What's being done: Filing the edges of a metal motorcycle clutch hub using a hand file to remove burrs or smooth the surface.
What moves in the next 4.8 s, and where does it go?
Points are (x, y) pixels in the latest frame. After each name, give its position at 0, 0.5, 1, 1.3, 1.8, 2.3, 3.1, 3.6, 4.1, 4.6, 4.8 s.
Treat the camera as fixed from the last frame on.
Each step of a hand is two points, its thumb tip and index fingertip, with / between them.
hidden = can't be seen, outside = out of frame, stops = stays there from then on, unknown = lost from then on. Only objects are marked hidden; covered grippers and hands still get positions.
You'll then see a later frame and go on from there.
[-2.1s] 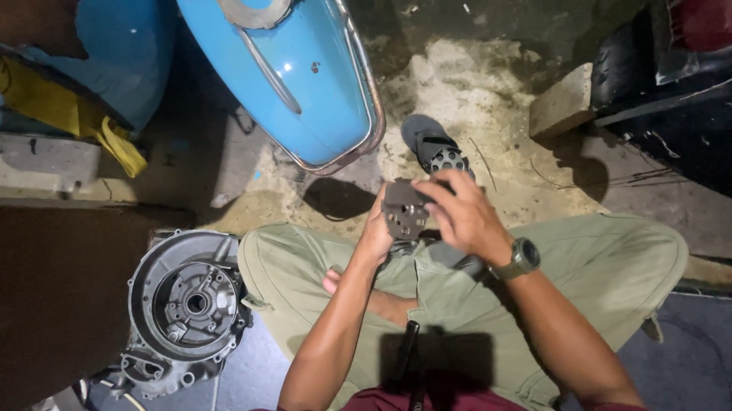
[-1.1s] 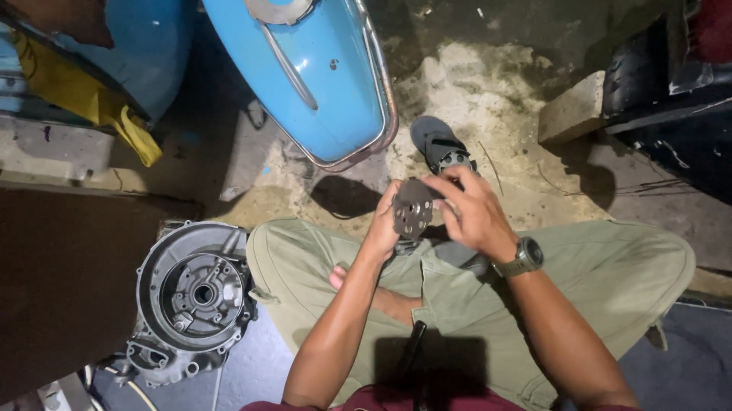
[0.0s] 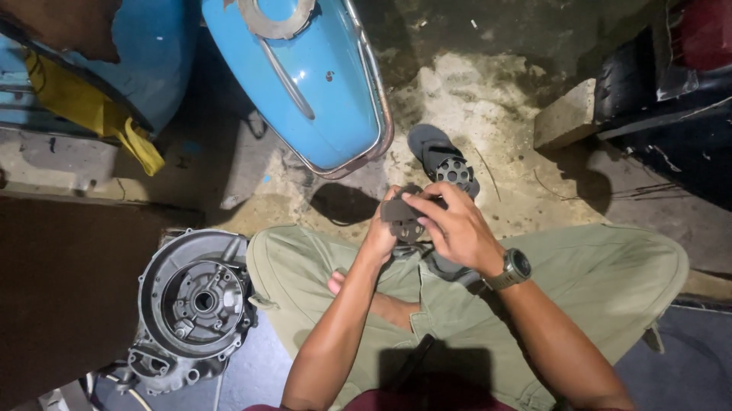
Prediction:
round metal clutch hub with holes: (406, 215) (408, 217) (404, 218) (410, 195) (420, 188) (430, 209) (431, 229) (425, 232) (426, 229) (417, 226) (404, 221)
flat metal hand file: (414, 210) (423, 202) (428, 200) (433, 181) (454, 178) (466, 195) (461, 217) (464, 212) (469, 213) (450, 215) (462, 207)
left hand: (405, 197)/(409, 203) (401, 197)/(407, 209) (393, 198)/(406, 206) (396, 183)/(408, 178) (406, 176)/(426, 167) (413, 196)/(434, 177) (423, 215)/(439, 197) (411, 218)/(432, 204) (412, 216)/(435, 200) (411, 217)/(425, 199) (390, 204)/(414, 187)
right hand: (423, 218)/(402, 201) (434, 212)/(418, 195) (437, 214)/(423, 192) (437, 192)/(423, 168) (456, 200)/(440, 165) (468, 214)/(453, 176) (460, 238)/(443, 202) (469, 233)/(451, 196) (473, 236)/(457, 196) (453, 238)/(435, 197) (460, 227)/(445, 188)

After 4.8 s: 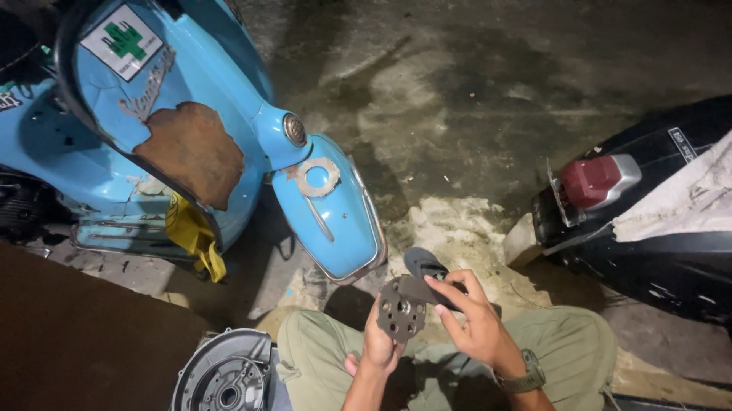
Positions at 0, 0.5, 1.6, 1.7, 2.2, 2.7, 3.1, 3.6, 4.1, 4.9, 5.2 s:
round metal clutch hub with holes: (403, 309) (403, 313) (398, 306) (399, 304) (398, 296) (398, 291) (398, 294) (402, 305) stops
flat metal hand file: (441, 295) (431, 300) (424, 289) (419, 285) (421, 275) (430, 274) (431, 277) (421, 286) (437, 284) (442, 287) (445, 284)
left hand: (392, 296)/(408, 284) (385, 298)/(404, 289) (386, 296)/(400, 286) (388, 293)/(403, 286) (389, 286)/(402, 276) (390, 280)/(405, 270) (388, 284)/(403, 276) (392, 292)/(404, 284) stops
right hand: (442, 311)/(428, 281) (431, 318)/(415, 291) (426, 304)/(411, 277) (419, 304)/(406, 276) (420, 289)/(408, 265) (429, 288)/(418, 261) (430, 291)/(420, 265) (423, 303)/(408, 273) (432, 298)/(420, 269) (439, 302)/(425, 273) (440, 300)/(427, 270)

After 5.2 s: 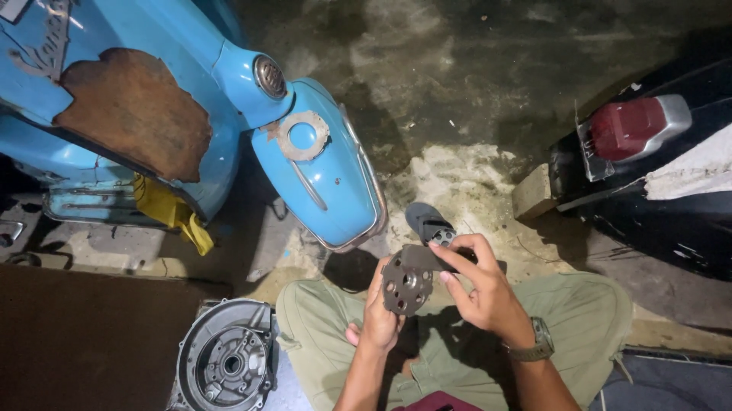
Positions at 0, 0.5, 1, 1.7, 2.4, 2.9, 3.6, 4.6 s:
round metal clutch hub with holes: (407, 282) (407, 282) (410, 279) (411, 280) (413, 277) (415, 274) (405, 272) (397, 267)
flat metal hand file: (453, 261) (444, 269) (440, 278) (443, 275) (455, 264) (445, 268) (436, 268) (445, 260)
left hand: (394, 274)/(409, 261) (396, 276)/(410, 254) (403, 281)/(415, 257) (400, 277)/(413, 257) (397, 274)/(410, 259) (407, 279)/(409, 255) (407, 287)/(401, 255) (395, 285)/(391, 258)
right hand: (448, 278)/(433, 246) (438, 283)/(424, 254) (438, 299)/(415, 269) (439, 289)/(423, 261) (446, 276)/(432, 249) (435, 279)/(421, 251) (428, 279)/(411, 257) (438, 271)/(422, 248)

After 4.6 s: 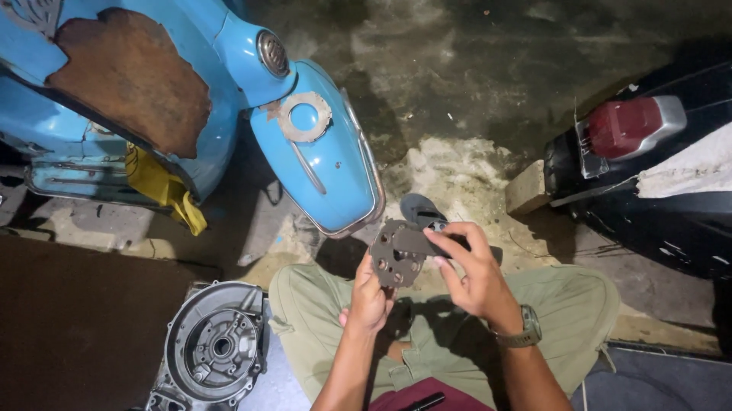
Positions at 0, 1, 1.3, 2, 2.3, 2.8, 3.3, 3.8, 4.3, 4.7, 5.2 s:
round metal clutch hub with holes: (398, 253) (395, 246) (394, 246) (395, 253) (397, 257) (396, 249) (389, 247) stops
flat metal hand file: (447, 247) (434, 266) (441, 262) (446, 258) (448, 253) (439, 265) (441, 263) (455, 256) (439, 269) (437, 271) (454, 260)
left hand: (395, 271)/(392, 244) (390, 258)/(392, 240) (384, 255)/(388, 238) (384, 254)/(392, 251) (386, 251)/(402, 244) (392, 254)/(394, 240) (389, 255)/(390, 236) (384, 255)/(385, 234) stops
right hand: (439, 258)/(425, 234) (423, 280)/(405, 261) (433, 272)/(417, 254) (435, 270)/(419, 247) (437, 266)/(422, 243) (429, 278)/(411, 261) (434, 275)/(417, 259) (443, 267)/(431, 246) (432, 281)/(415, 263) (429, 286)/(411, 268) (446, 270)/(432, 252)

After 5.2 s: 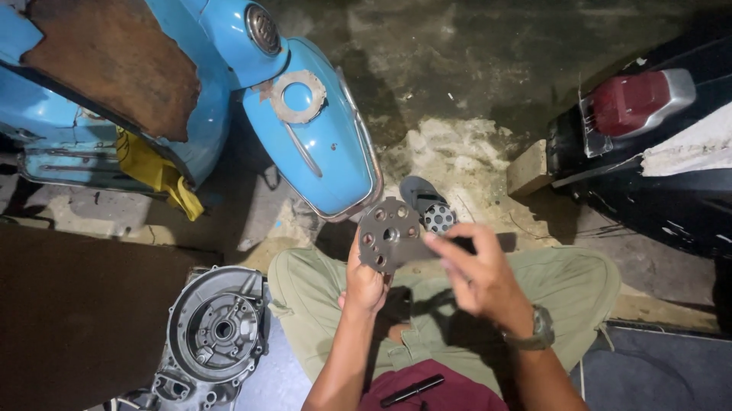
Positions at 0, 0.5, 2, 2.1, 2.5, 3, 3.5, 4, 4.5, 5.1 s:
round metal clutch hub with holes: (389, 234) (387, 236) (395, 235) (404, 241) (405, 239) (400, 242) (406, 253) (407, 255) (406, 254) (393, 242)
flat metal hand file: (454, 245) (461, 240) (435, 246) (435, 237) (437, 237) (429, 232) (428, 231) (427, 231) (427, 231) (428, 241)
left hand: (381, 244)/(381, 218) (384, 245)/(383, 220) (394, 241)/(397, 233) (401, 247)/(406, 241) (398, 245)/(405, 237) (400, 247)/(403, 238) (402, 254)/(408, 247) (408, 256)/(408, 247) (407, 258)/(409, 245) (387, 249)/(393, 235)
right hand: (446, 256)/(432, 237) (450, 250)/(438, 228) (429, 258)/(428, 226) (432, 247)/(431, 215) (430, 249)/(432, 215) (423, 246)/(426, 212) (423, 246)/(426, 212) (425, 246)/(426, 213) (426, 248)/(427, 214) (425, 254)/(425, 221)

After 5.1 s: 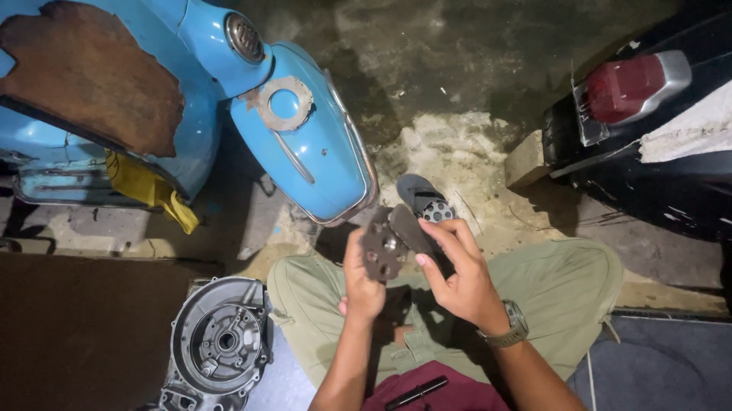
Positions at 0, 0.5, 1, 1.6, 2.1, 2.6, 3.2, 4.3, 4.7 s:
round metal clutch hub with holes: (385, 243) (380, 245) (385, 248) (400, 260) (396, 253) (384, 243) (385, 247) (360, 239) (364, 243)
flat metal hand file: (421, 241) (417, 242) (416, 241) (420, 233) (418, 236) (419, 238) (426, 235) (432, 225) (433, 220)
left hand: (380, 251)/(386, 236) (380, 251)/(380, 234) (383, 253)/(386, 238) (388, 263)/(397, 239) (381, 265)/(383, 236) (365, 249)/(371, 228) (346, 241)/(372, 217) (315, 250)/(343, 222) (329, 258)/(346, 224)
right hand: (418, 254)/(416, 221) (414, 256)/(410, 221) (415, 253)/(410, 222) (421, 249)/(417, 215) (422, 249)/(417, 217) (424, 253)/(417, 220) (428, 250)/(421, 219) (425, 235)/(396, 230) (424, 240)/(396, 232)

